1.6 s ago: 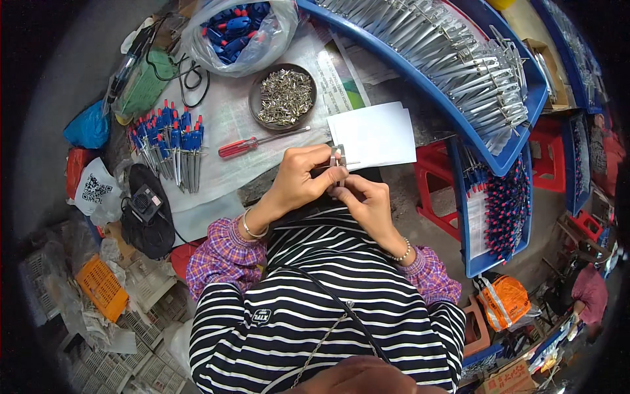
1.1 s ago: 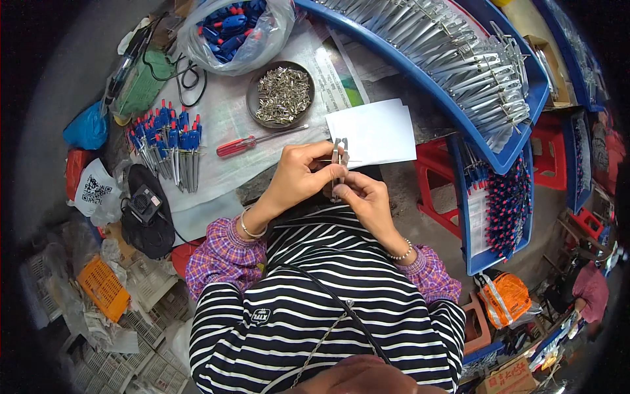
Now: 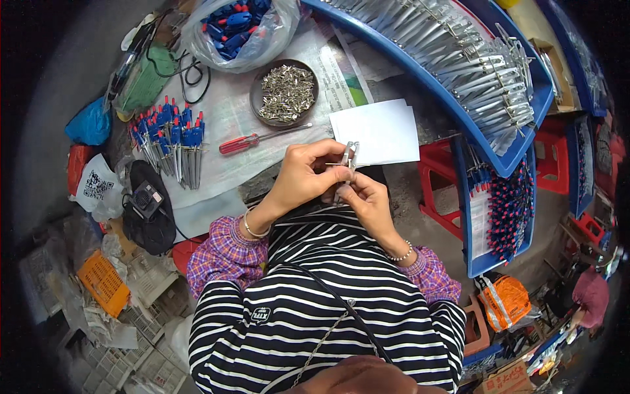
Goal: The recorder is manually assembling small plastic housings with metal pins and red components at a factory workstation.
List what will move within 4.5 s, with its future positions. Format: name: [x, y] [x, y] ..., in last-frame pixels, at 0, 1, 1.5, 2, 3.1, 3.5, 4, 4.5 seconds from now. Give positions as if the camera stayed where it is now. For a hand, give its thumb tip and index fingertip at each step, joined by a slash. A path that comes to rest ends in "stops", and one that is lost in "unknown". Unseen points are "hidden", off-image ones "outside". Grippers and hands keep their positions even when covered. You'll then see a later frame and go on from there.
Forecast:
metal compass legs with cross screw: [348, 165] [352, 177] [348, 178] [345, 179] [365, 168] [363, 166] [357, 173] [364, 172]
red-handled screwdriver: [256, 140] [256, 140] [256, 140] [256, 140] [259, 150] [237, 144] [328, 146] [274, 149]
left hand: [345, 172]/[347, 155] [353, 182]/[346, 175] [352, 182]/[343, 176] [346, 182]/[338, 179] [253, 154]/[260, 144] [254, 144]/[254, 142] [340, 152]/[342, 142] [281, 150]/[285, 137]
right hand: [339, 188]/[331, 179] [348, 190]/[341, 194] [345, 192]/[337, 195] [344, 194]/[336, 197] [371, 179]/[376, 178] [368, 180]/[374, 181] [366, 190]/[368, 187] [365, 178]/[352, 182]

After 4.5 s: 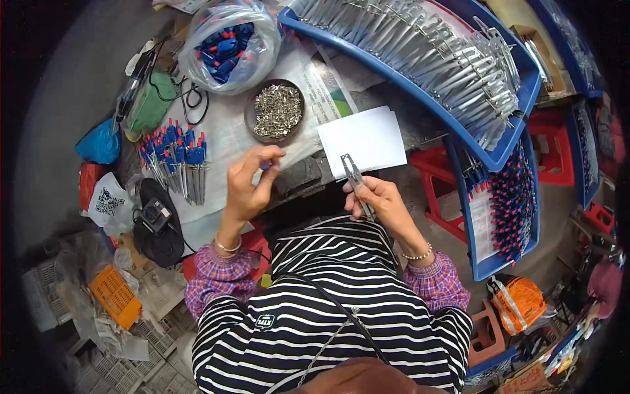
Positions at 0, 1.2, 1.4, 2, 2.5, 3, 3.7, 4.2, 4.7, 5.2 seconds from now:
metal compass legs with cross screw: [355, 180] [330, 182] [327, 183] [329, 182] [329, 182] [326, 182] [328, 182] [322, 173] [279, 75] [307, 61]
left hand: [273, 164]/[275, 151] [328, 189]/[324, 176] [326, 186]/[319, 180] [326, 189]/[326, 180] [328, 185]/[323, 182] [328, 190]/[321, 186] [325, 183]/[322, 181] [320, 178]/[319, 176] [236, 99]/[234, 85] [260, 105]/[261, 90]
right hand: [357, 186]/[345, 191] [332, 203]/[323, 192] [330, 206]/[321, 194] [330, 200]/[321, 195] [334, 200]/[326, 200] [332, 200]/[324, 202] [334, 196]/[328, 200] [327, 189]/[323, 195] [284, 84]/[284, 89] [304, 62]/[301, 69]

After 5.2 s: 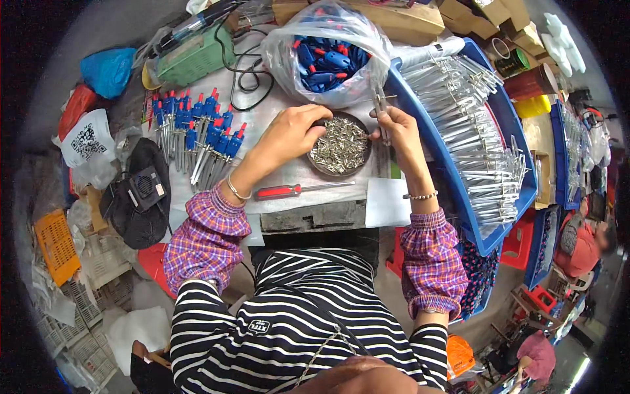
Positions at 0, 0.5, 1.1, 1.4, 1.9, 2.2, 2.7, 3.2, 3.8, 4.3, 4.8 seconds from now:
metal compass legs with cross screw: [381, 111] [378, 140] [350, 215] [355, 86] [382, 92] [378, 104] [380, 170] [351, 242] [361, 258] stops
blue plastic housing with red tip: hidden hidden hidden hidden hidden hidden [345, 65] [322, 124] [353, 232] [359, 237] [351, 245]
clear plastic bag of blue housings: [327, 57] [327, 57] [327, 57] [330, 55] [330, 58] [340, 122] stops
left hand: [323, 129]/[330, 115] [355, 143]/[360, 119] [342, 195]/[356, 188] [290, 30]/[299, 20] [279, 45]/[284, 36] [292, 38]/[303, 27] [323, 81]/[340, 65] [315, 118]/[332, 106] [351, 221]/[350, 213] [361, 224]/[359, 218] [342, 255]/[358, 239]
right hand: [379, 111]/[370, 114] [375, 151]/[366, 157] [354, 226]/[345, 230] [360, 99]/[359, 91] [382, 97]/[375, 83] [378, 111]/[375, 115] [384, 176]/[375, 184] [353, 250]/[345, 253] [361, 265]/[355, 271] [359, 262]/[351, 264] [357, 262]/[352, 267]

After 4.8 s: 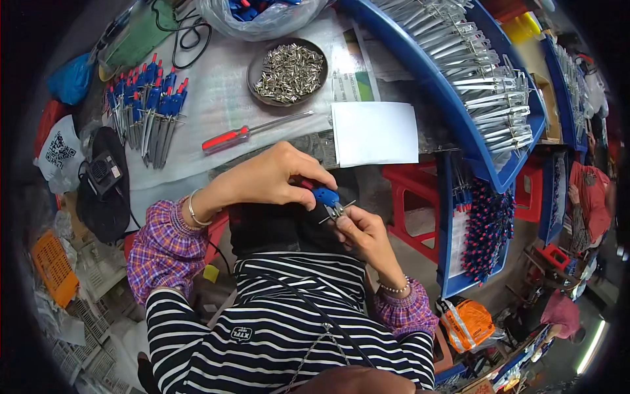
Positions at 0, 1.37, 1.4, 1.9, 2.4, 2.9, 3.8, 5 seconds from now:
metal compass legs with cross screw: [338, 215] [336, 220] [336, 220] [338, 219] [336, 221] [335, 221] [349, 209] [347, 204]
blue plastic housing with red tip: [326, 197] [323, 206] [323, 206] [325, 203] [324, 205] [323, 207] [340, 189] [339, 183]
left hand: [313, 209]/[332, 186] [315, 212]/[328, 196] [315, 213]/[327, 197] [316, 212]/[327, 195] [315, 213]/[327, 197] [313, 217]/[326, 199] [288, 100]/[301, 79] [268, 66]/[272, 61]
right hand: [339, 218]/[333, 227] [336, 221]/[329, 228] [336, 222]/[329, 229] [338, 222]/[330, 227] [336, 225]/[330, 230] [335, 225]/[329, 231] [345, 215]/[346, 226] [345, 208]/[336, 211]

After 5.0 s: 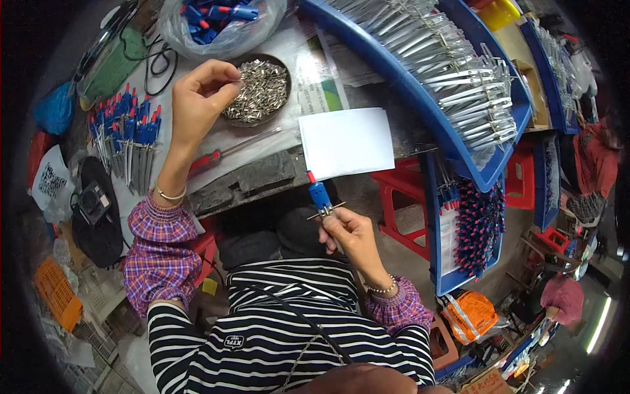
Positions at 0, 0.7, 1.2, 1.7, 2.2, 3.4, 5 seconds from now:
metal compass legs with cross screw: [328, 215] [321, 211] [323, 208] [331, 207] [326, 209] [314, 212] [317, 222]
blue plastic housing with red tip: [318, 194] [312, 192] [314, 187] [324, 183] [320, 187] [306, 189] [306, 199]
left hand: [236, 85]/[239, 79] [243, 98]/[248, 93] [275, 161]/[279, 155] [306, 187]/[311, 180] [308, 191]/[311, 184] [295, 192]/[309, 161] [251, 100]/[252, 95]
right hand: [326, 219]/[318, 222] [320, 215]/[316, 226] [322, 213]/[315, 223] [328, 209]/[318, 210] [322, 214]/[313, 216] [313, 217]/[306, 224] [315, 225]/[308, 229]

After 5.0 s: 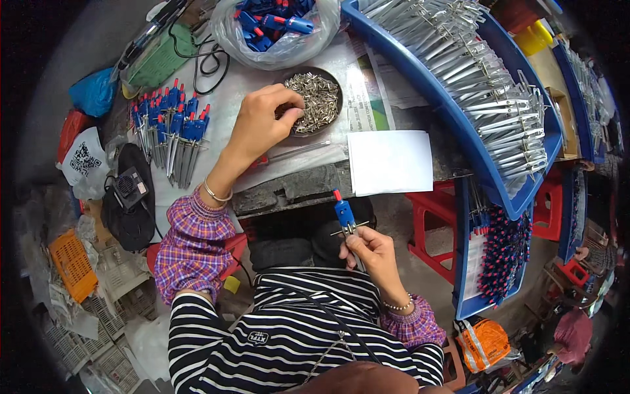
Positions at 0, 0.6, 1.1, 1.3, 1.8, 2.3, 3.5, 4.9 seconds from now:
blue plastic housing with red tip: [344, 212] [342, 209] [343, 208] [344, 208] [341, 209] [347, 211] [342, 210] [154, 107]
left hand: [298, 111]/[300, 106] [297, 134]/[301, 128] [330, 209]/[333, 200] [335, 211]/[337, 204] [334, 214]/[335, 207] [335, 214]/[339, 200] [342, 218]/[348, 197] [155, 109]/[157, 91]
right hand: [349, 238]/[342, 241] [348, 234]/[339, 238] [345, 235]/[340, 242] [346, 235]/[341, 241] [341, 242]/[338, 239] [346, 238]/[346, 231] [347, 240]/[342, 247] [327, 241]/[322, 230]

